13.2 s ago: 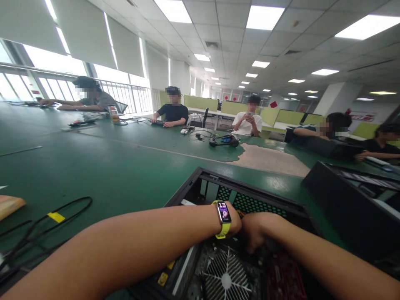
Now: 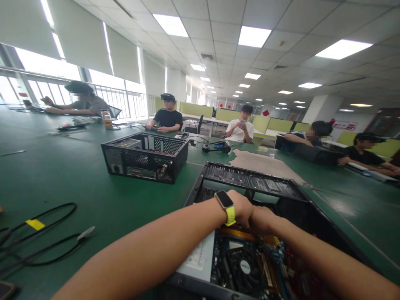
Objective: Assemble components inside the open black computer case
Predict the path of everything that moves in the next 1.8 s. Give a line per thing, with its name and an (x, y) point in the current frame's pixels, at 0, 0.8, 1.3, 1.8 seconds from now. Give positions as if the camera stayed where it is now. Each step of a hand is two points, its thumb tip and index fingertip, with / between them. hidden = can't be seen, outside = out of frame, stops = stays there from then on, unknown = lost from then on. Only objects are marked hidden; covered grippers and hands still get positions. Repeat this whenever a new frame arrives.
large black computer case with drive bays: (266, 238) (298, 228) hidden hidden
left hand: (250, 228)/(250, 220) (236, 272)/(240, 208) unknown
right hand: (252, 231)/(246, 221) (253, 219)/(252, 222) unknown

